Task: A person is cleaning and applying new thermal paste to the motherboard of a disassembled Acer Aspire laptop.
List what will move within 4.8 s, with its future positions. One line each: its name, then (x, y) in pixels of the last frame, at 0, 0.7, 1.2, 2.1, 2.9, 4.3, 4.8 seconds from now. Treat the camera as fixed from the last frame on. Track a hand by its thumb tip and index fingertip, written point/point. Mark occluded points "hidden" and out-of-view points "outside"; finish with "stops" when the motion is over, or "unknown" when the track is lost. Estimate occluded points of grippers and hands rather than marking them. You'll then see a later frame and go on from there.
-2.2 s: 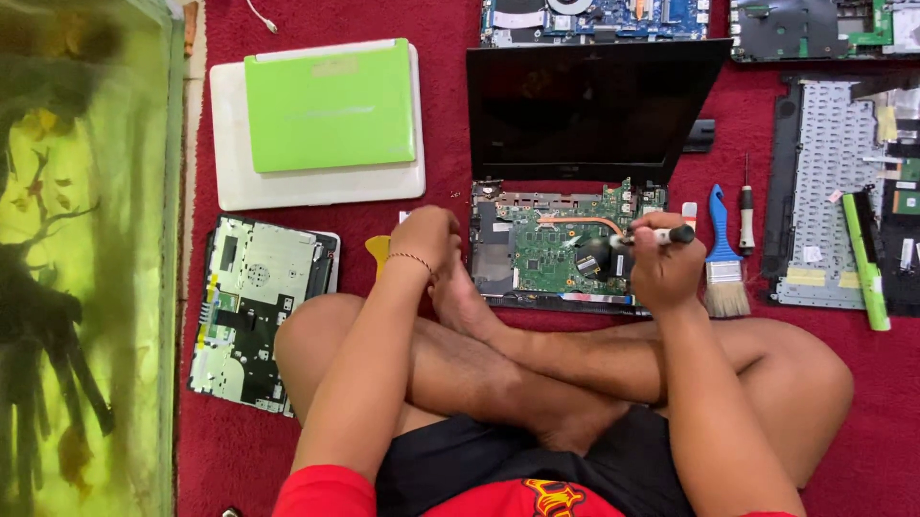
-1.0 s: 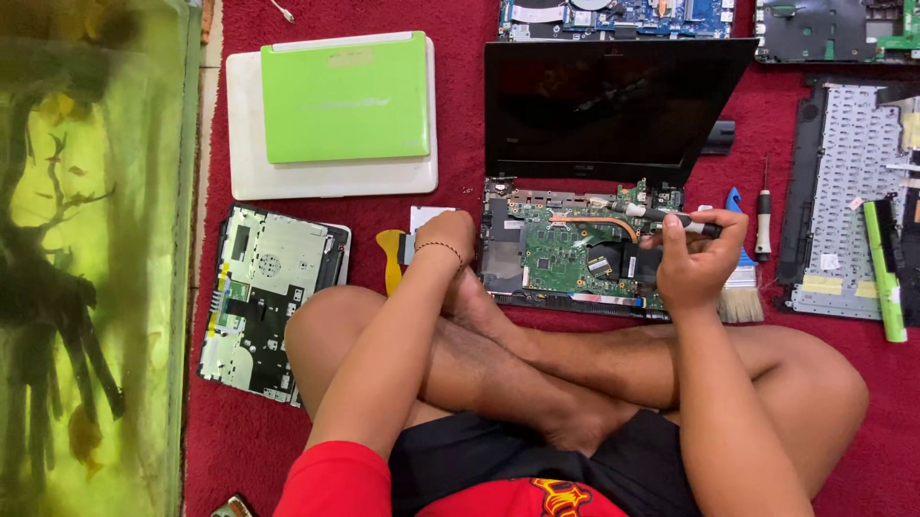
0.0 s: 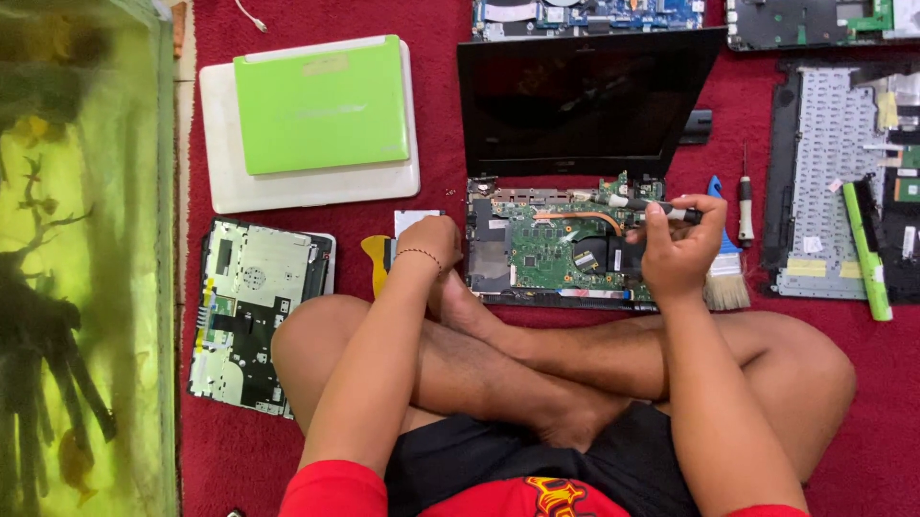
black and silver screwdriver: (640, 205) (616, 230) (610, 232) (610, 237) (610, 218) (596, 227) (586, 228)
left hand: (453, 251)/(458, 252) (507, 219)/(521, 222) (520, 223)/(530, 226) (520, 226)/(529, 234) (513, 241)/(528, 212) (531, 247)/(546, 221) (533, 244)/(547, 221)
right hand: (655, 203)/(678, 202) (632, 230)/(661, 223) (625, 231)/(653, 228) (625, 235)/(658, 234) (632, 220)/(652, 214) (597, 230)/(606, 224) (580, 232)/(585, 221)

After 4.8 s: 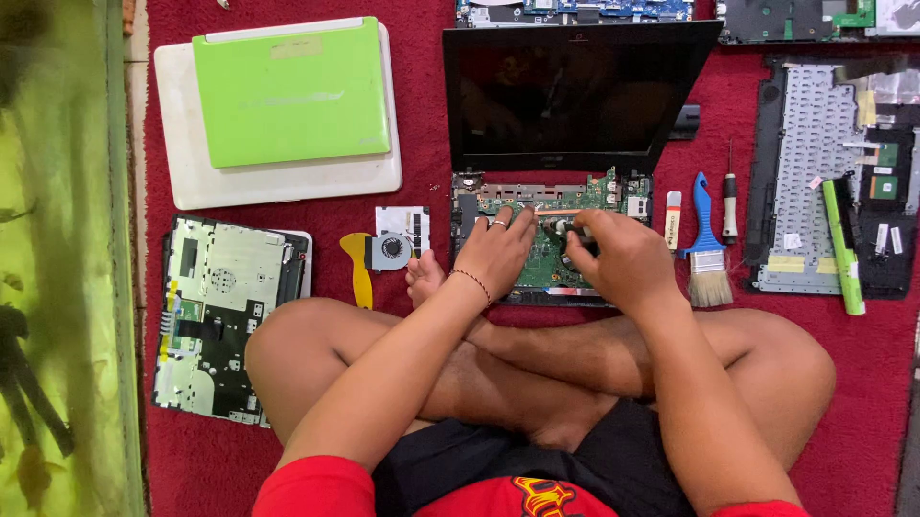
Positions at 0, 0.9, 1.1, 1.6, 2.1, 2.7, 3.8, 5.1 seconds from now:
black and silver screwdriver: (578, 230) (564, 224) (561, 223) (561, 223) (560, 219) stops
left hand: (521, 244)/(535, 220) (518, 257)/(535, 221) (489, 220)/(500, 193) (513, 245)/(531, 213) stops
right hand: (571, 233)/(577, 222) (554, 234)/(578, 214) (552, 235)/(578, 211) (552, 230)/(579, 211) (558, 222)/(586, 209) (550, 224)/(578, 199) (553, 220)/(582, 210) (546, 224)/(575, 195)

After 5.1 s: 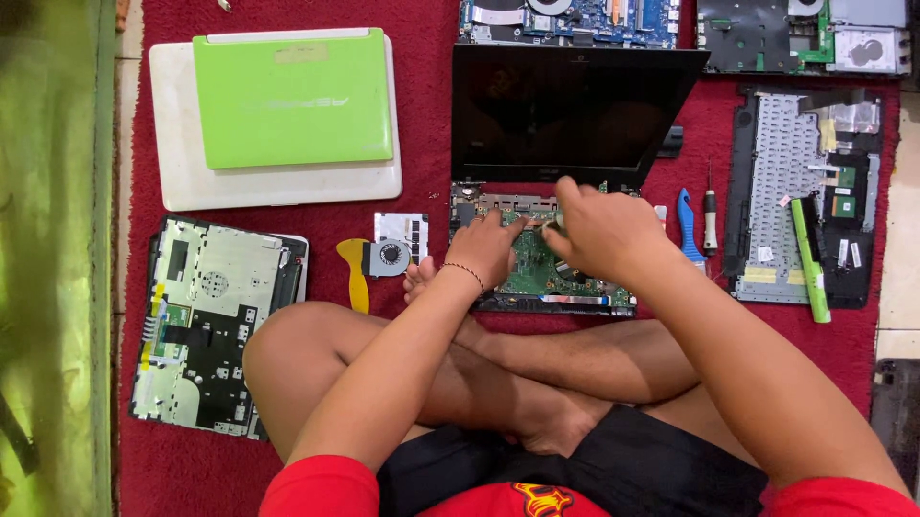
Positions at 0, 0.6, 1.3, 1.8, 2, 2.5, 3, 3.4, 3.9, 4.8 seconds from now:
black and silver screwdriver: (558, 223) (558, 222) (560, 219) (562, 224) (572, 222) (534, 279) (560, 263) (566, 258) (579, 248) (582, 248)
left hand: (509, 249)/(526, 223) (507, 250)/(525, 222) (502, 250)/(524, 223) (500, 250)/(524, 224) (500, 248)/(525, 223) (448, 216)/(449, 214) (436, 248)/(437, 251) (442, 254)/(440, 253) stops
right hand: (547, 231)/(573, 204) (557, 225)/(576, 207) (555, 218)/(584, 215) (555, 231)/(573, 217) (564, 227)/(583, 216) (530, 283)/(538, 274) (565, 267)/(574, 261) (571, 258)/(582, 252) (586, 250)/(596, 245) (589, 247)/(598, 246)

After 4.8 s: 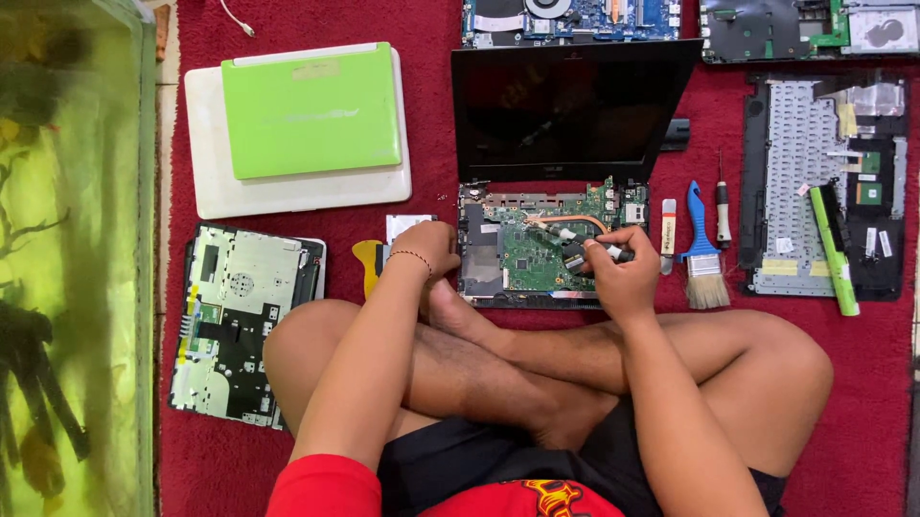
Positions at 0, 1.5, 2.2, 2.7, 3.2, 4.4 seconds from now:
black and silver screwdriver: (586, 243) (574, 251) (597, 242) (595, 241) (607, 237) (582, 237)
left hand: (453, 259)/(451, 256) (498, 247)/(503, 238) (510, 227)/(479, 214) (513, 226)/(508, 212) (529, 216)/(517, 208) (523, 219)/(514, 213)
right hand: (593, 242)/(602, 240) (582, 250)/(593, 247) (610, 240)/(623, 241) (610, 242)/(623, 242) (619, 239)/(635, 239) (581, 239)/(587, 241)

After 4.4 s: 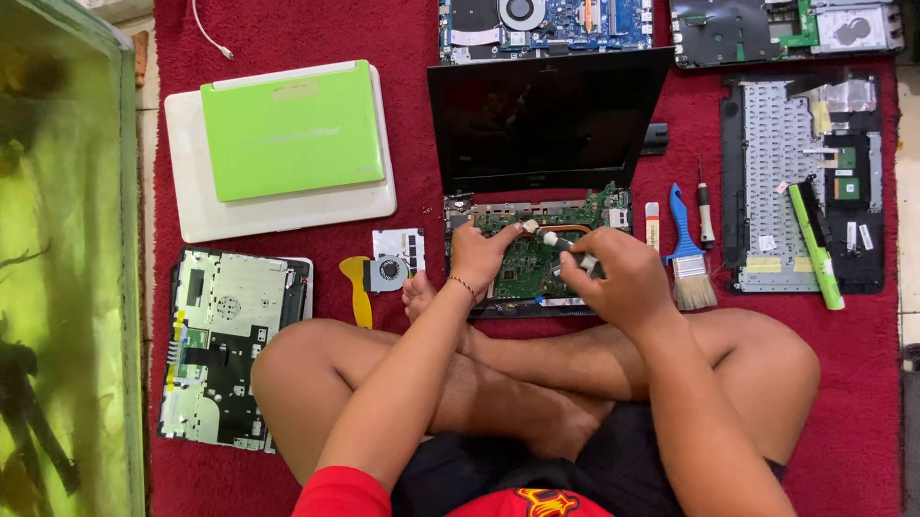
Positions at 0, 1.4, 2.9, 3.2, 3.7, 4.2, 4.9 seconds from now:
black and silver screwdriver: (566, 247) (560, 225) (559, 224) (558, 223) (560, 225) (556, 229) (554, 229)
right hand: (566, 249)/(572, 251) (546, 237)/(575, 211) (553, 233)/(573, 204) (554, 231)/(585, 220) (560, 235)/(577, 210) (548, 238)/(570, 211) (550, 224)/(584, 231)

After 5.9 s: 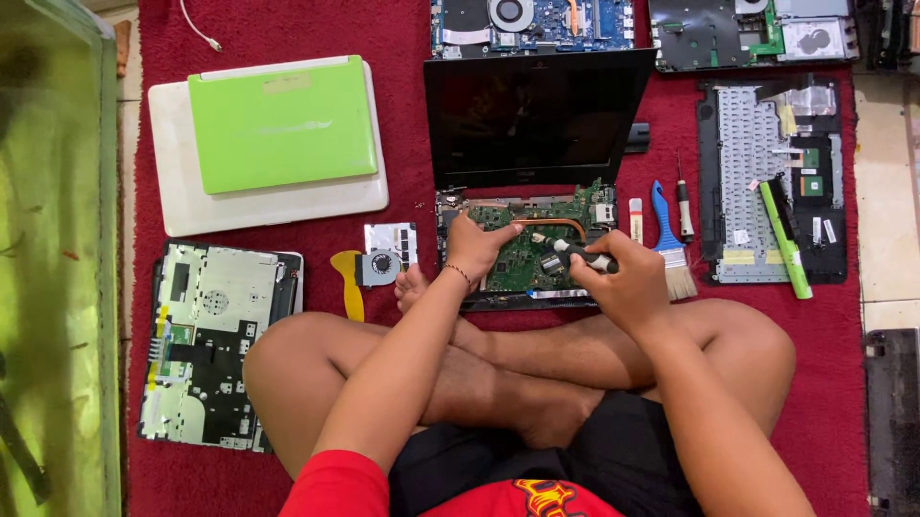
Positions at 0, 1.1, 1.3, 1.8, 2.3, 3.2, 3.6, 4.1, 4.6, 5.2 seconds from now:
black and silver screwdriver: (581, 256) (581, 248) (576, 247) (567, 252) (499, 251) (405, 233) (398, 231) (517, 199) (614, 238) (613, 244)
left hand: (515, 229)/(496, 216) (519, 225)/(506, 207) (515, 226)/(502, 207) (497, 223)/(491, 223) (444, 215)/(451, 221) (396, 219)/(397, 215) (393, 225)/(396, 223) (437, 209)/(448, 215) (538, 241)/(543, 224) (532, 235)/(533, 225)
right hand: (578, 261)/(589, 253) (579, 248)/(611, 250) (575, 258)/(594, 234) (564, 254)/(578, 249) (497, 248)/(508, 245) (405, 236)/(416, 220) (400, 239)/(403, 226) (511, 195)/(525, 192) (636, 228)/(648, 236) (636, 233)/(648, 239)

